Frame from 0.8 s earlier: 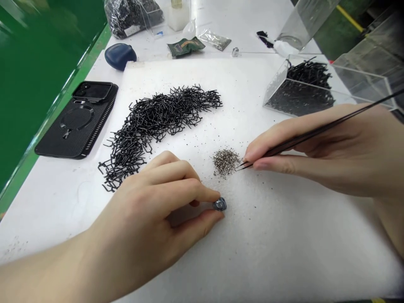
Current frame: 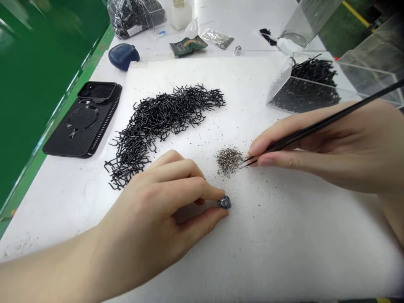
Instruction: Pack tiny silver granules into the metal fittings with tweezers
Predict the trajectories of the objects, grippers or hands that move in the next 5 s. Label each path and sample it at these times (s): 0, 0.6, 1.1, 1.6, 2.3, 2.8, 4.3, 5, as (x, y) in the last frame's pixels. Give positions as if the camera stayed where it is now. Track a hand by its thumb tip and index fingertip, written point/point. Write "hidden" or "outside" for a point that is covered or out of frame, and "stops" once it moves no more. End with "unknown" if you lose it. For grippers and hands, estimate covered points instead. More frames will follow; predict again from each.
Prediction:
black tweezers: (326, 122) (324, 127) (327, 120) (324, 125) (303, 145) (308, 167) (317, 161) (315, 158)
right hand: (248, 163)/(251, 161) (245, 165)/(249, 163) (244, 159)/(250, 159) (245, 161)/(249, 161) (213, 201)/(209, 161) (239, 206)/(243, 209) (238, 209)/(239, 208) (238, 207)/(238, 205)

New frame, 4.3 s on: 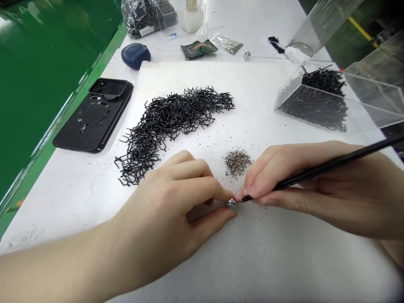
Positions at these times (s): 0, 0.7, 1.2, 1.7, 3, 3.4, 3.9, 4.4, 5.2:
black tweezers: (331, 165) (329, 163) (328, 165) (397, 158) (303, 182) stops
small square metal fitting: (231, 203) (231, 203) (231, 203) (230, 203) (230, 205) (223, 180) (217, 162) (219, 159) (219, 159)
small bent black piece: hidden hidden hidden hidden (217, 112) (252, 126) (253, 145) (244, 147) (242, 156)
left hand: (225, 200)/(232, 205) (225, 200)/(232, 205) (224, 200)/(233, 207) (217, 197)/(231, 206) (230, 211)/(235, 211) (232, 194)/(230, 182) (242, 189)/(235, 142) (241, 188)/(229, 147) (246, 183)/(231, 147)
right hand: (248, 209)/(251, 208) (248, 207)/(250, 205) (247, 207)/(252, 208) (292, 154)/(295, 140) (209, 113)/(211, 107) (248, 129)/(251, 133) (252, 151)/(251, 144) (252, 149)/(254, 157) unknown

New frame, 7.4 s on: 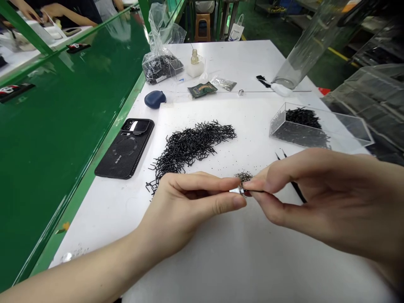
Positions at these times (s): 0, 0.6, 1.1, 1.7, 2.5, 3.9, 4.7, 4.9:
black tweezers: (296, 187) (296, 187) (296, 187) (296, 187) (296, 187) (296, 187) (392, 106) (363, 128)
small square metal fitting: (238, 191) (239, 189) (236, 194) (249, 225) (249, 225) hidden (251, 222) (248, 222)
small bent black piece: (252, 191) (254, 190) (270, 171) (268, 170) (273, 171) hidden hidden hidden
left hand: (261, 208)/(243, 188) (260, 215)/(245, 185) (261, 214)/(257, 188) (264, 240)/(264, 203) (218, 197)/(291, 178) (223, 213)/(260, 228) (228, 214)/(255, 220) (229, 214)/(253, 219)
right hand: (256, 188)/(263, 199) (258, 186)/(265, 203) (264, 171)/(288, 165) (263, 170)/(276, 165) (262, 173)/(306, 181) (331, 119)/(330, 124) (295, 137)/(292, 133) (291, 144)/(278, 158)

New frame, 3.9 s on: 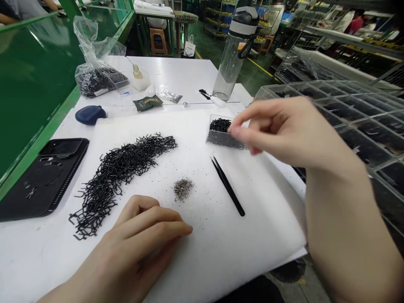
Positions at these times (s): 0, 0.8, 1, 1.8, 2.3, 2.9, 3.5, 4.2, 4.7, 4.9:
black tweezers: (229, 187) (231, 124) (221, 141) (220, 148) (220, 152) (222, 150) (210, 186) (213, 182) stops
left hand: (162, 228)/(190, 233) (167, 227)/(188, 226) (168, 227)/(186, 226) (166, 230)/(184, 225) (167, 226)/(184, 225) (173, 222)/(184, 220) (177, 223)/(184, 224) stops
right hand: (229, 131)/(231, 135) (200, 150)/(201, 146) (189, 158)/(195, 168) (189, 181)/(193, 183) (189, 183)/(193, 186) (189, 183)/(192, 185) (183, 223)/(184, 226) (187, 224)/(185, 225) (187, 223)/(184, 226) (184, 222)/(183, 225)

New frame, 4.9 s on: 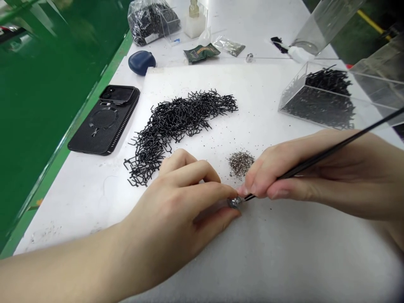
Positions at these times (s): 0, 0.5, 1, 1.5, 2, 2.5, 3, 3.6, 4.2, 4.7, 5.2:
black tweezers: (326, 154) (325, 153) (354, 101) (351, 107) (345, 107) (337, 109) (342, 110) (342, 108) (342, 112) (342, 112) (340, 116)
right hand: (254, 201)/(253, 204) (253, 203)/(252, 204) (267, 152)/(266, 155) (258, 152)/(258, 160) (259, 157)/(260, 162) (260, 156)/(261, 161) (261, 158)/(260, 163) (260, 157)/(260, 162) (260, 163)/(257, 160) stops

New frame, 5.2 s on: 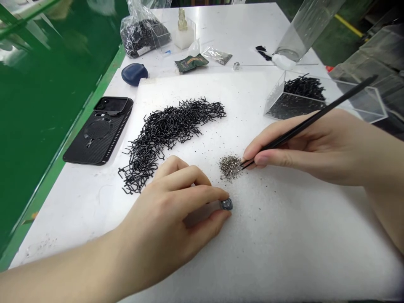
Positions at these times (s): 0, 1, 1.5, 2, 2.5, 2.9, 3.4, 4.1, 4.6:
black tweezers: (309, 122) (313, 126) (287, 155) (288, 155) (284, 157) (288, 154) (293, 151) (299, 162) (296, 155)
right hand: (246, 165)/(246, 166) (247, 167)/(249, 168) (233, 190)/(238, 199) (236, 195)/(241, 199) (241, 192)/(237, 199) (232, 198)/(238, 201) (236, 197)/(241, 201) (242, 206)/(243, 211) (235, 196)/(239, 202)

